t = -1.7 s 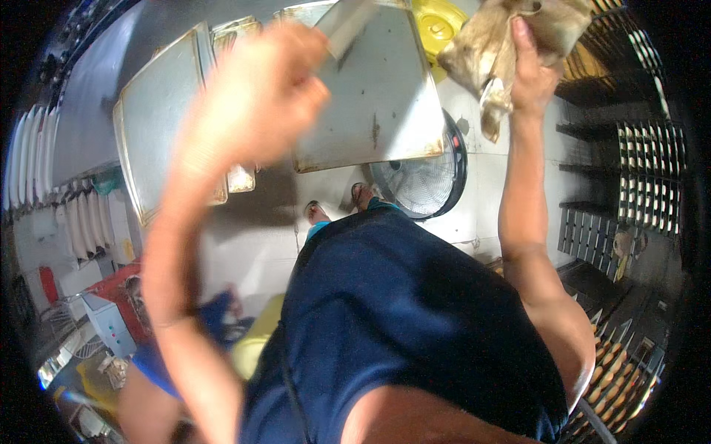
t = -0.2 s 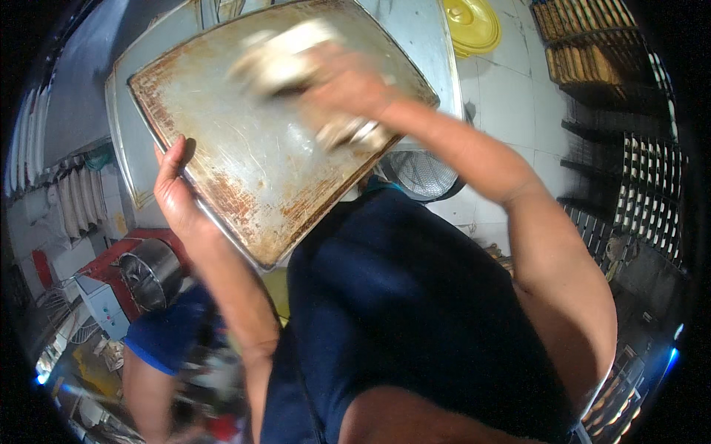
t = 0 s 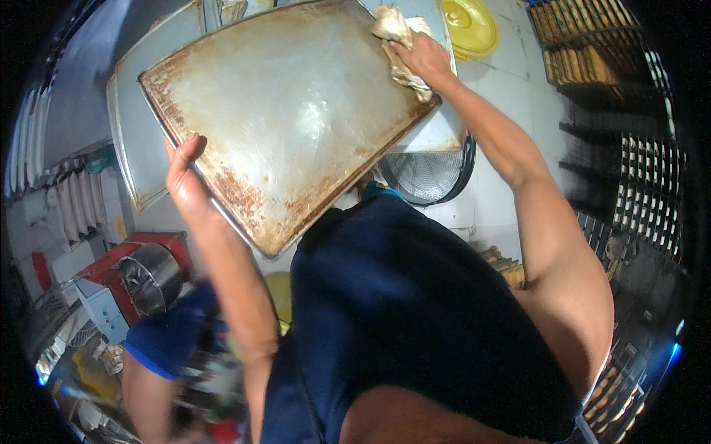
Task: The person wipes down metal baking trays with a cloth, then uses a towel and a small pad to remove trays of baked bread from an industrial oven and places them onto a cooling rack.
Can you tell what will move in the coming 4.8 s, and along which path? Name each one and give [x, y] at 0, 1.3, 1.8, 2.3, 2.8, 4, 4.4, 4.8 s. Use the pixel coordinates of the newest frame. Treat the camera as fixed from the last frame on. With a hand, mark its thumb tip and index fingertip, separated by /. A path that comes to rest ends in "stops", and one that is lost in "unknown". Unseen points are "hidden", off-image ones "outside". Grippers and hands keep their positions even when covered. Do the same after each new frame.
stained beige cloth: [402, 47] [419, 51] [416, 65] [339, 11] [334, 77] [349, 49] [355, 114] [376, 58]
metal baking tray: [287, 120] [182, 96] [182, 107] stops
left hand: [194, 143]/[184, 120] [187, 186]/[181, 145] [320, 119]/[303, 107] [302, 116]/[301, 103] [303, 122]/[299, 111] [304, 117]/[299, 105] stops
right hand: [378, 48]/[394, 50] [412, 51]/[427, 41] [407, 70]/[425, 58] outside [333, 101]/[329, 80] [317, 16]/[336, 5] [357, 118]/[352, 88] [373, 82]/[374, 61]

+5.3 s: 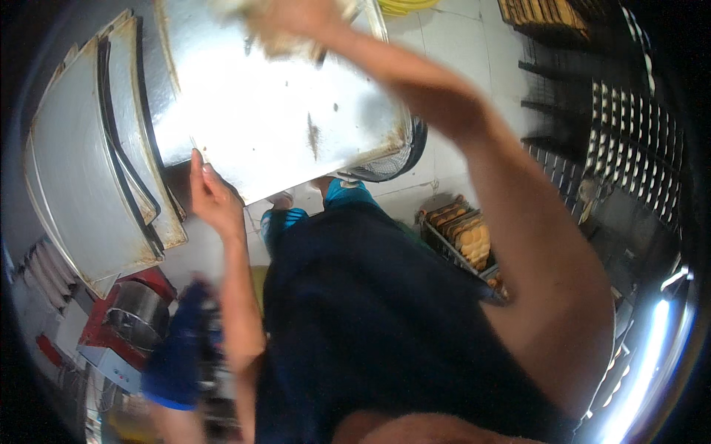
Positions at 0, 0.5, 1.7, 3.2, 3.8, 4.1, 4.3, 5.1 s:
stained beige cloth: [283, 24] [425, 93] [87, 187] [324, 50] [369, 24] [302, 100] [230, 96] outside
metal baking tray with dark streaks: [287, 89] [295, 74] [201, 207] [23, 280] [76, 177] stops
left hand: [208, 166]/[196, 152] [224, 159]/[216, 145] [137, 279]/[121, 248] unknown
right hand: [255, 5]/outside [418, 91]/[422, 80] [109, 209]/[83, 163] [303, 64]/[319, 33] [343, 34]/[365, 9] [299, 128]/[293, 103] [235, 106]/[218, 85] outside

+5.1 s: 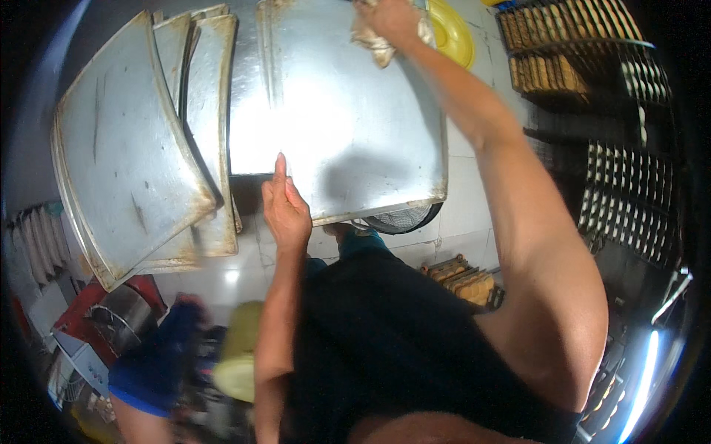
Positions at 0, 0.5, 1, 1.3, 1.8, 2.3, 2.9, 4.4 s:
stained beige cloth: [380, 31] [409, 38] [419, 48] [417, 49] [418, 180] [339, 174] [402, 204] [462, 155]
left hand: [288, 183]/[279, 158] [284, 184]/[276, 161] [283, 181]/[273, 159] [281, 179]/[271, 158] [282, 177]/[272, 157] [281, 178]/[271, 157] [277, 176]/[269, 161] [357, 205]/[382, 180]
right hand: [356, 16]/[371, 10] [392, 26]/[402, 16] [412, 68]/[417, 43] [414, 64]/[415, 39] [426, 177]/[411, 167] [345, 185]/[339, 172] [382, 211]/[386, 193] [454, 153]/[458, 140]

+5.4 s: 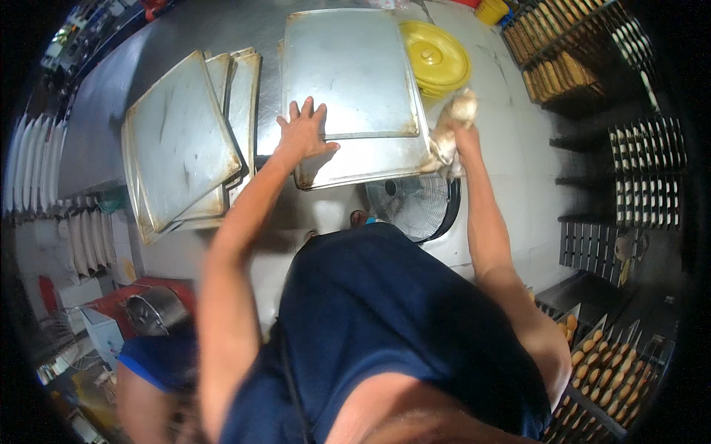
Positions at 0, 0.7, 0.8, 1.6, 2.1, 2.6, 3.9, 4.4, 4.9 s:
stained beige cloth: [452, 131] [463, 97] [459, 78] [300, 74] [320, 102] [302, 146] [401, 111] [341, 149] [335, 126]
metal baking tray: [348, 75] [361, 57] [362, 20] [283, 163] [275, 153] [272, 149] [177, 139] stops
left hand: [337, 144]/[331, 105] [363, 100]/[387, 81] [331, 60]/[345, 39] [221, 168]/[226, 157] [196, 145]/[198, 133] [196, 143]/[190, 128] [218, 216]/[216, 215] [307, 162]/[299, 146] [299, 158]/[295, 149]
right hand: [447, 123]/[447, 119] [459, 81]/[456, 77] [461, 66]/[456, 61] [295, 82]/[305, 72] [318, 124]/[328, 105] [311, 168]/[313, 134] [394, 113]/[406, 97] [345, 167]/[335, 149] [336, 129]/[331, 114]

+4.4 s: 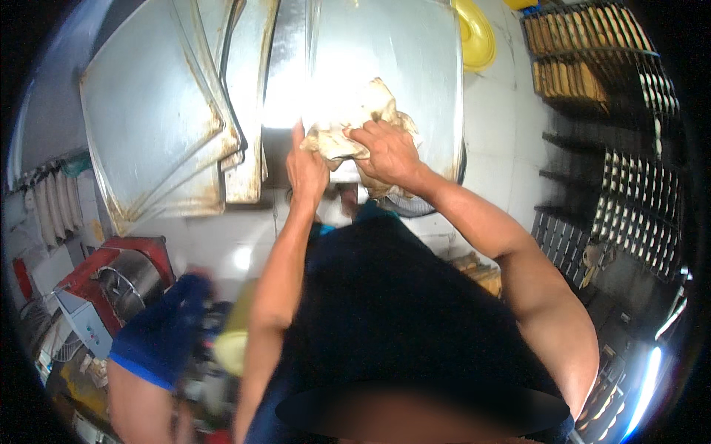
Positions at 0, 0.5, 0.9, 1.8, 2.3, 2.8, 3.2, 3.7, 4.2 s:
stained beige cloth: [361, 128] [355, 96] [356, 41] outside [428, 28] [389, 89] [411, 57] [384, 96] [436, 61]
left hand: [317, 137]/[308, 115] [309, 132]/[303, 119] [309, 132]/[301, 128] [310, 129]/[306, 139] [306, 130]/[302, 140] stops
right hand: [362, 149]/[353, 126] [356, 100]/[351, 80] [346, 50]/[345, 33] [360, 16]/outside [411, 44]/[420, 26] [394, 90]/[390, 64] [399, 68]/[400, 45] [386, 99]/[384, 78] [426, 82]/[426, 71]

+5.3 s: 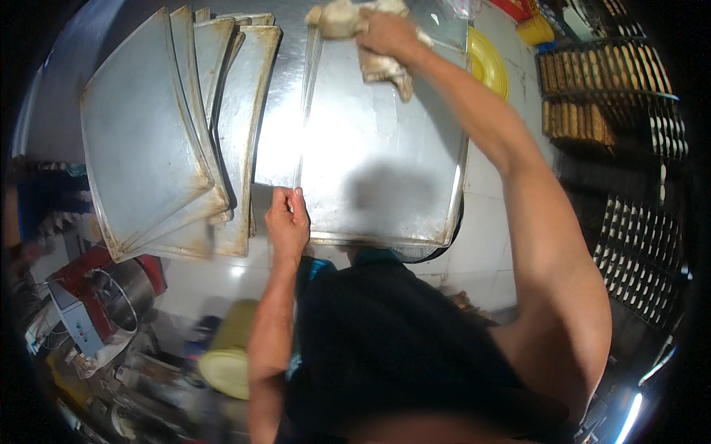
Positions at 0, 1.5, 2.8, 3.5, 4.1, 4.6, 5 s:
stained beige cloth: [367, 36] [506, 192] [280, 184] [391, 137] [444, 136] [379, 192] [374, 53]
metal baking tray: [386, 133] [370, 130] [341, 178] [301, 177] [171, 136] [185, 132] [185, 132]
left hand: [296, 191]/[292, 202] [285, 115]/[268, 129] [236, 224]/[241, 201] [188, 221]/[195, 185] [173, 259]/[171, 227] [316, 198]/[304, 181] [310, 193]/[303, 175]
right hand: [364, 37]/[363, 13] [508, 186]/[519, 176] [303, 177]/[302, 138] [405, 163]/[413, 138] [435, 140]/[452, 116] [376, 211]/[372, 181] [369, 59]/[377, 47]

